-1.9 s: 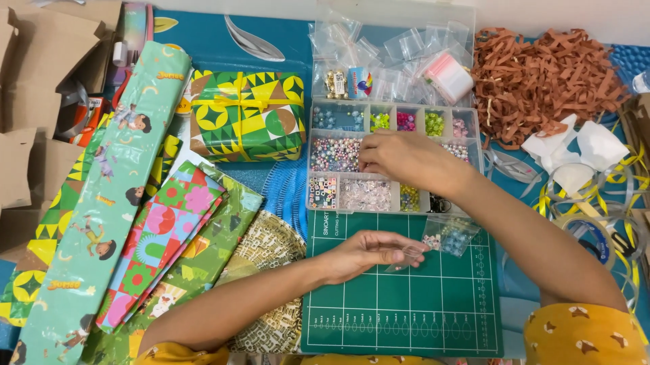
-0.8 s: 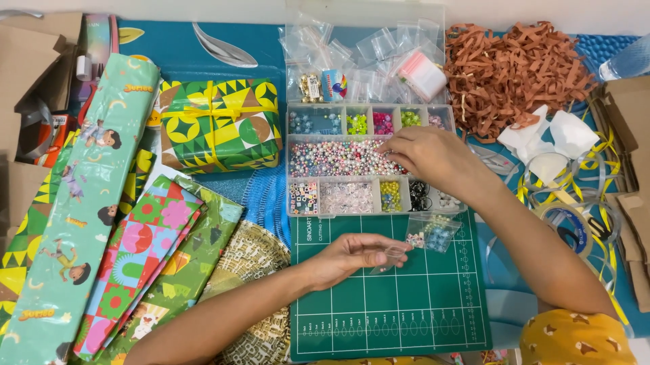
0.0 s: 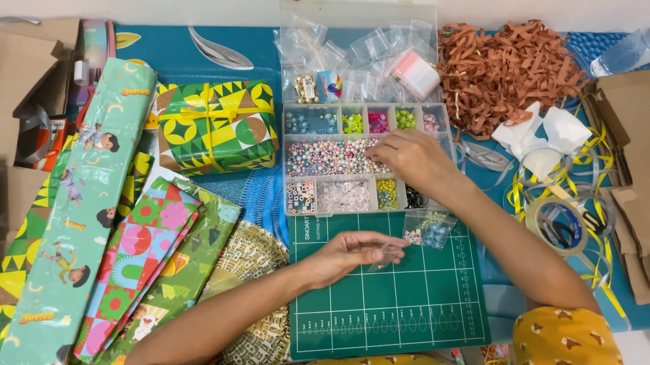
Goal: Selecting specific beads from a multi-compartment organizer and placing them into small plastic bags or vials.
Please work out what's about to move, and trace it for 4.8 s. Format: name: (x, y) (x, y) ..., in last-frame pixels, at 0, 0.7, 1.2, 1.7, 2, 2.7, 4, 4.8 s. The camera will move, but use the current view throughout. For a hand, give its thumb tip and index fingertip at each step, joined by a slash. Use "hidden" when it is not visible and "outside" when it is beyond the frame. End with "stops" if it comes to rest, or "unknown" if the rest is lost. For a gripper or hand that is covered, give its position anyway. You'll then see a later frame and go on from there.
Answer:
right hand: (372, 158)/(374, 155) (402, 234)/(397, 220) (398, 239)/(390, 228) (400, 237)/(387, 228) (398, 160)/(387, 156) (333, 165)/(324, 171) (386, 150)/(380, 146) (389, 160)/(387, 160)

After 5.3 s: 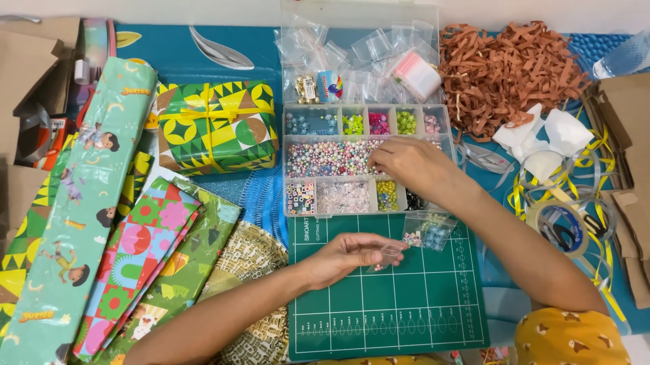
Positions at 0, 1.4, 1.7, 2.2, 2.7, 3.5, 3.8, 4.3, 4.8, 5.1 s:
right hand: (377, 167)/(373, 163) (341, 160)/(342, 157) (358, 160)/(351, 151) (395, 241)/(390, 231) (394, 230)/(387, 221) (325, 149)/(315, 152) (323, 158)/(315, 159) (324, 169)/(322, 167) (323, 177)/(318, 181) (328, 178)/(324, 180)

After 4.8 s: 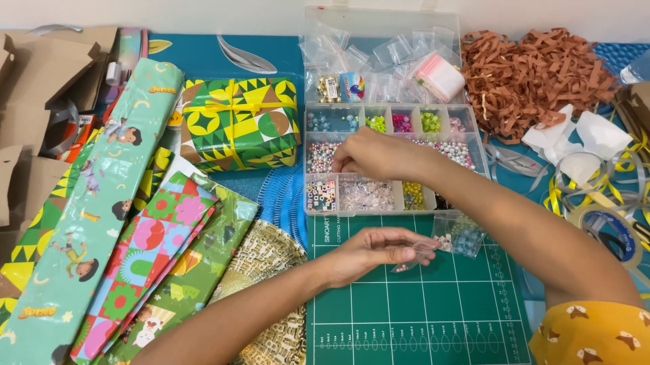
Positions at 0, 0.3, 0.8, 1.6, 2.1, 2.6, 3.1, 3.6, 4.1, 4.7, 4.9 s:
right hand: (345, 173)/(340, 178) (351, 172)/(347, 175) (358, 178)/(353, 174) (431, 243)/(427, 238) (442, 243)/(433, 233) (441, 248)/(450, 206) (445, 208)/(436, 195) (399, 159)/(395, 150) (393, 157)/(392, 151) (438, 175)/(435, 168) (444, 224)/(434, 218)

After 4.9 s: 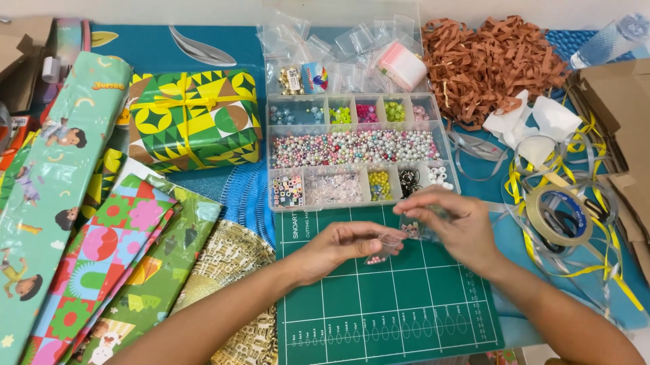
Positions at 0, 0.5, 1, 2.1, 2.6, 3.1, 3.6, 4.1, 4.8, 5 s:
right hand: (408, 214)/(398, 208) (401, 234)/(391, 226) (399, 236)/(386, 232) (312, 141)/(293, 140) (307, 163)/(279, 159) (327, 152)/(325, 146) (338, 142)/(326, 131) (329, 159)/(322, 156) (329, 144)/(329, 141) (334, 159)/(334, 162)

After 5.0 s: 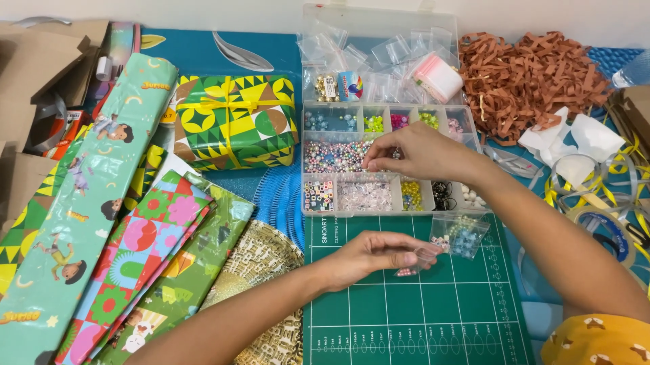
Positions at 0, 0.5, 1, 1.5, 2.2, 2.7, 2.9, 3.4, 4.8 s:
right hand: (370, 168)/(369, 171) (366, 169)/(367, 175) (364, 173)/(366, 175) (369, 174)/(370, 175) (365, 181)/(366, 175) (383, 169)/(382, 165) (431, 223)/(430, 220) (443, 253)/(436, 248) (440, 248)/(426, 226)

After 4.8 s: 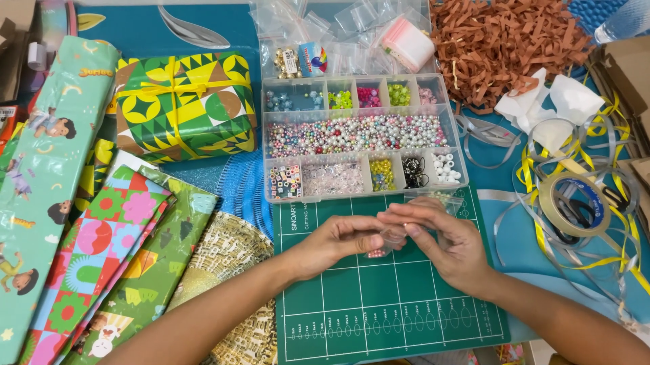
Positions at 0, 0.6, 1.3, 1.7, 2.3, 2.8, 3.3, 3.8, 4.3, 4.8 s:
right hand: (408, 228)/(392, 205) (405, 232)/(388, 208) (318, 143)/(301, 140) (269, 146)/(270, 150) (292, 152)/(293, 152) (350, 152)/(352, 147) (379, 140)/(377, 126) (322, 149)/(311, 138) (328, 128)/(308, 132) (361, 139)/(360, 137)

